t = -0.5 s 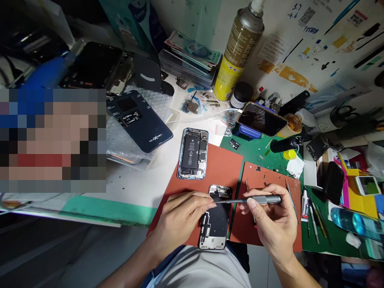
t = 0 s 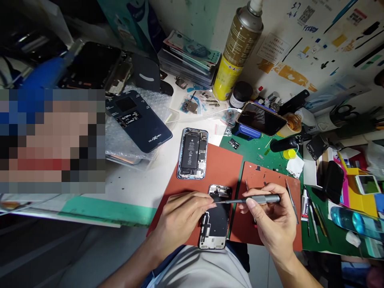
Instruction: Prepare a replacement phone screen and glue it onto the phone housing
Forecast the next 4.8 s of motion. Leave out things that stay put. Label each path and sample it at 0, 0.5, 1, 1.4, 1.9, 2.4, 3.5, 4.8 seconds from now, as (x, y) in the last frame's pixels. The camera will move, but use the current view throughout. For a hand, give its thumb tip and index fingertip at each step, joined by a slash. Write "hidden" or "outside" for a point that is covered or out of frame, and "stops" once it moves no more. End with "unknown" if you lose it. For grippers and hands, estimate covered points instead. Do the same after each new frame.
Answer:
grey-handled precision screwdriver: (254, 199) (254, 199) (253, 198) (252, 198) (251, 199) (263, 206) (245, 201) (253, 186)
left hand: (206, 203)/(213, 207) (206, 203)/(215, 207) (207, 204)/(215, 206) (210, 206)/(214, 208) (210, 207)/(216, 208) (210, 225)/(215, 222) (214, 221)/(216, 215) (213, 222)/(216, 218)
right hand: (250, 201)/(263, 192) (249, 203)/(263, 192) (249, 201)/(262, 192) (250, 199)/(261, 191) (249, 200)/(261, 191) (252, 211)/(273, 203) (241, 206)/(242, 209) (246, 182)/(263, 181)

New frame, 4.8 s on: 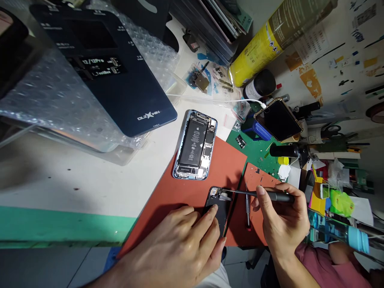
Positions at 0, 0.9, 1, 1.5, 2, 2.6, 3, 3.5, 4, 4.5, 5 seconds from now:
grey-handled precision screwdriver: (265, 195) (264, 195) (264, 195) (264, 204) (264, 206) (259, 216) (255, 216) (259, 215) (258, 215) (254, 217) (257, 215)
right hand: (258, 190)/(276, 191) (255, 190)/(274, 191) (255, 192)/(274, 191) (250, 197)/(273, 196) (248, 200)/(270, 199) (244, 209)/(262, 212) (241, 209)/(253, 215) (245, 208)/(259, 210) (246, 203)/(256, 212) (245, 207)/(251, 215) (249, 206)/(254, 211)

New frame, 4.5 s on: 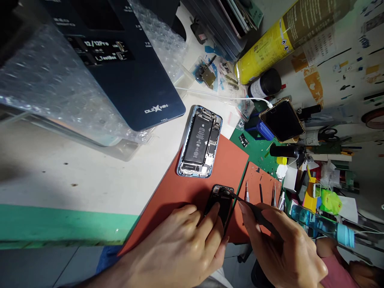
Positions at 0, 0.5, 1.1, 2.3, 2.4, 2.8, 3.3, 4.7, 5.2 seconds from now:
grey-handled precision screwdriver: (259, 216) (262, 214) (263, 206) (264, 213) (266, 214) (264, 215) (261, 213) (258, 211) (260, 213)
left hand: (222, 239)/(219, 225) (220, 237)/(221, 224) (224, 216)/(222, 212) (221, 214)/(224, 219) (220, 213)/(224, 220) (219, 212)/(223, 220) (223, 216)/(224, 220) (218, 217)/(225, 219) (217, 216)/(223, 220)
right hand: (250, 206)/(257, 214) (253, 205)/(260, 209) (269, 206)/(275, 202) (267, 214)/(273, 208) (267, 214)/(274, 209) (264, 220)/(273, 210) (263, 218)/(269, 207) (265, 205)/(265, 203) (263, 210)/(268, 207)

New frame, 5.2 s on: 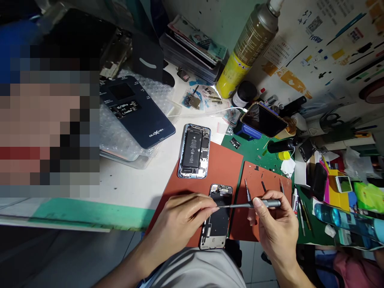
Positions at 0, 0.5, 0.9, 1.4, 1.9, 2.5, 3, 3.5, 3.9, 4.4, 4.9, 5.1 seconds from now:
grey-handled precision screwdriver: (254, 205) (257, 206) (257, 207) (259, 208) (255, 206) (254, 206) (259, 212) (260, 216) (260, 215) (271, 212) (254, 198) (253, 198)
left hand: (210, 207)/(216, 210) (209, 206)/(216, 210) (210, 206)/(217, 210) (211, 206)/(217, 210) (210, 205)/(215, 211) (210, 206)/(214, 212) (211, 205)/(214, 211) (211, 206)/(214, 210) (212, 205)/(214, 210) (222, 218)/(222, 216) (221, 218)/(220, 211) (221, 218)/(220, 211)
right hand: (255, 201)/(263, 199) (255, 202)/(266, 199) (254, 203)/(265, 200) (255, 206)/(268, 203) (255, 204)/(263, 201) (254, 205)/(264, 201) (254, 214)/(268, 210) (253, 216)/(268, 214) (253, 216)/(267, 215) (260, 213)/(278, 211) (248, 198)/(253, 198) (246, 198)/(251, 198)

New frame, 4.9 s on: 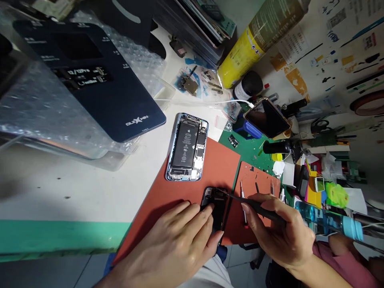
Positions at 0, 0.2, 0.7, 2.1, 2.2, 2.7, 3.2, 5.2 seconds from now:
grey-handled precision screwdriver: (258, 208) (257, 207) (255, 206) (252, 208) (252, 209) (252, 209) (253, 209) (272, 197)
left hand: (218, 230)/(215, 219) (219, 231)/(216, 219) (217, 231)/(214, 220) (216, 231)/(216, 220) (217, 230)/(216, 222) (217, 230)/(215, 223) (218, 230)/(214, 224) (186, 266)/(211, 261)
right hand: (249, 206)/(258, 208) (247, 206)/(255, 208) (247, 205)/(253, 210) (249, 210)/(245, 209) (249, 206)/(245, 208) (248, 205)/(244, 208) (247, 205)/(244, 208) (248, 216)/(246, 213)

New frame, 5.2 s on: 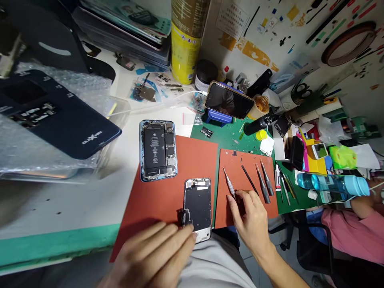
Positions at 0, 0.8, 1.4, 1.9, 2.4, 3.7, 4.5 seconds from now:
small silver screwdriver with red cap: (231, 187) (249, 188) (223, 183) (224, 184) (219, 183) (227, 189) (227, 192)
left hand: (166, 250)/(192, 242) (181, 221)/(196, 208) (184, 222)/(194, 209) stops
right hand: (234, 198)/(234, 196) (248, 192)/(262, 177) (229, 186)/(224, 177) (228, 187)/(222, 178) (222, 186)/(217, 182) (231, 187)/(230, 188) (226, 194)/(220, 192)

